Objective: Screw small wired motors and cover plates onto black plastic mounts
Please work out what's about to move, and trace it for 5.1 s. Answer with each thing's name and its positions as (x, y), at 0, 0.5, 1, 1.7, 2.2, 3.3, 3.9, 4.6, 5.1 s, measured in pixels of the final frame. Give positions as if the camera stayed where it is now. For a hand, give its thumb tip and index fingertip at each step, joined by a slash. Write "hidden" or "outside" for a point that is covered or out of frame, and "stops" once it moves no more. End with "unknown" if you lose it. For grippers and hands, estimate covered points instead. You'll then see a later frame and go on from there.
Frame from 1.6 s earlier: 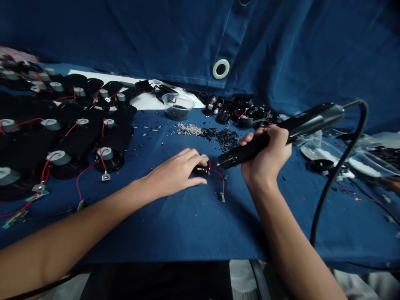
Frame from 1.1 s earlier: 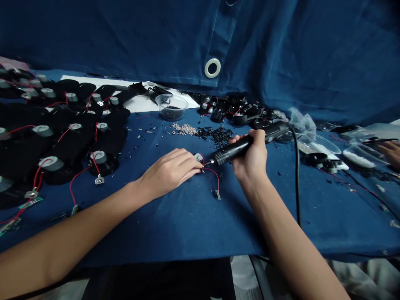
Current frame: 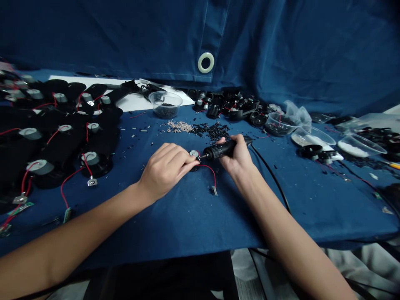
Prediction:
black corded electric screwdriver: (224, 149) (221, 149) (221, 150) (226, 149) (230, 147) (245, 143) (249, 138) (248, 136) (243, 128)
left hand: (194, 163)/(190, 164) (204, 167)/(200, 148) (197, 132)/(196, 131) (185, 147)/(187, 144) (191, 166)/(192, 164) (191, 171)/(190, 171) stops
right hand: (230, 135)/(231, 139) (227, 136)/(227, 141) (226, 138)/(228, 141) (232, 134)/(233, 139) (235, 134)/(236, 138) (248, 128)/(249, 133) (250, 125)/(250, 132) (244, 128)/(245, 131) (238, 120)/(236, 126)

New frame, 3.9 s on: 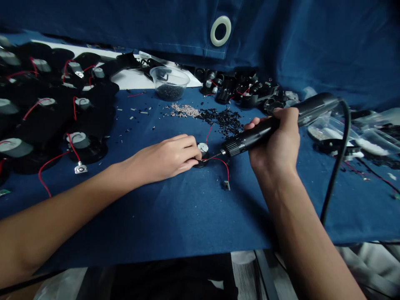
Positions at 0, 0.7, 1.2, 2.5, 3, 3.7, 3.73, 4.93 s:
black corded electric screwdriver: (276, 125) (276, 122) (279, 107) hidden hidden hidden hidden hidden
right hand: (280, 107)/(278, 117) (274, 110)/(274, 115) (279, 93)/(274, 103) (240, 63)/(238, 92) (236, 67)/(243, 92) (295, 44)/(273, 74) (313, 44)/(285, 74) unknown

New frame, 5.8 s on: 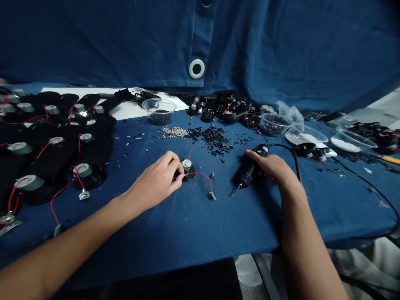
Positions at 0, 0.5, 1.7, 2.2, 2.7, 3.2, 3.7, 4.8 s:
oblong black plastic cover plate: hidden hidden hidden hidden (148, 95) (164, 171) (163, 171) (168, 171)
right hand: (247, 152)/(259, 171) (249, 152)/(260, 168) (205, 166)/(211, 174) (205, 167)/(211, 175) (192, 159)/(189, 150) (187, 174)/(191, 166) (190, 173)/(188, 163) (188, 174)/(187, 165)

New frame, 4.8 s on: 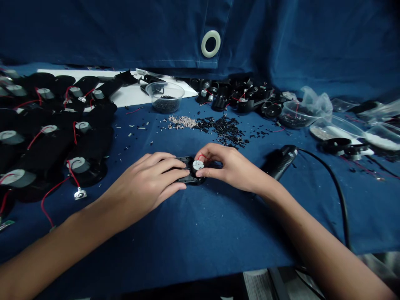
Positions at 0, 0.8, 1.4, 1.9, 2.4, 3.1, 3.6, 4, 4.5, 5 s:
black corded electric screwdriver: (277, 167) (277, 167) (274, 169) (276, 169) (329, 132) (259, 134) (262, 130) (258, 132) (253, 134) (247, 135)
small red-wired motor on round black mount: (198, 168) (199, 168) (187, 172) stops
oblong black plastic cover plate: (175, 170) (187, 174) (208, 178) stops
left hand: (182, 186)/(188, 174) (198, 172)/(208, 167) (206, 174)/(187, 162) (202, 190)/(198, 165) (196, 192)/(197, 162) (163, 102)/(162, 99) (166, 97)/(165, 100) (180, 89)/(184, 88) (207, 129)/(212, 126) (206, 145)/(216, 140)
right hand: (199, 174)/(198, 162) (194, 188)/(194, 161) (269, 153)/(291, 153) (266, 159)/(295, 150) (341, 103)/(321, 119) (269, 116)/(264, 134) (273, 112)/(266, 130) (274, 115)/(262, 131) (264, 120)/(254, 130) (258, 122)/(247, 131)

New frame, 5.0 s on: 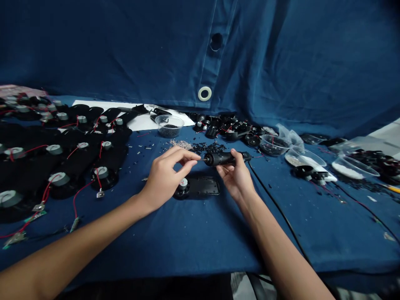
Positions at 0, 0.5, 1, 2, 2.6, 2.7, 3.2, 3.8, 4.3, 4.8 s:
black corded electric screwdriver: (225, 158) (223, 159) (223, 160) (241, 155) (237, 127) (222, 125) (210, 121) (211, 122) (208, 124) (208, 124)
left hand: (193, 162)/(199, 159) (193, 161)/(192, 165) (200, 172)/(202, 159) (191, 197)/(193, 177) (194, 198)/(193, 179) (194, 198)/(192, 179) (192, 197)/(192, 175) (194, 197)/(196, 170) stops
right hand: (232, 150)/(226, 156) (230, 150)/(225, 156) (229, 151)/(224, 157) (235, 149)/(244, 154) (207, 146)/(230, 125) (196, 147)/(216, 126) (188, 141)/(193, 127) (189, 139)/(194, 131) (184, 140)/(185, 131) (187, 141)/(183, 133)

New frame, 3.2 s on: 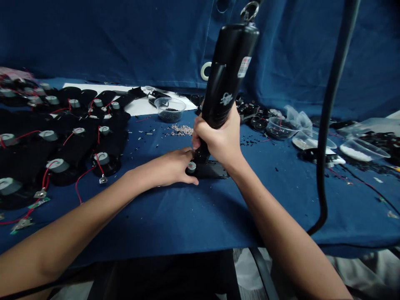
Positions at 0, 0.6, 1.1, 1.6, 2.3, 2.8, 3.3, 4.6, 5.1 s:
black corded electric screwdriver: (222, 93) (226, 91) (222, 93) (222, 93) (226, 96) (227, 96) (233, 96) (269, 148) (263, 158)
right hand: (195, 119)/(201, 102) (199, 112)/(203, 106) (194, 113)/(193, 106) (197, 115)/(190, 109) (204, 115)/(189, 111) (203, 113)/(194, 110) (200, 148)/(196, 144) (250, 155)/(252, 167) (249, 159)/(251, 173)

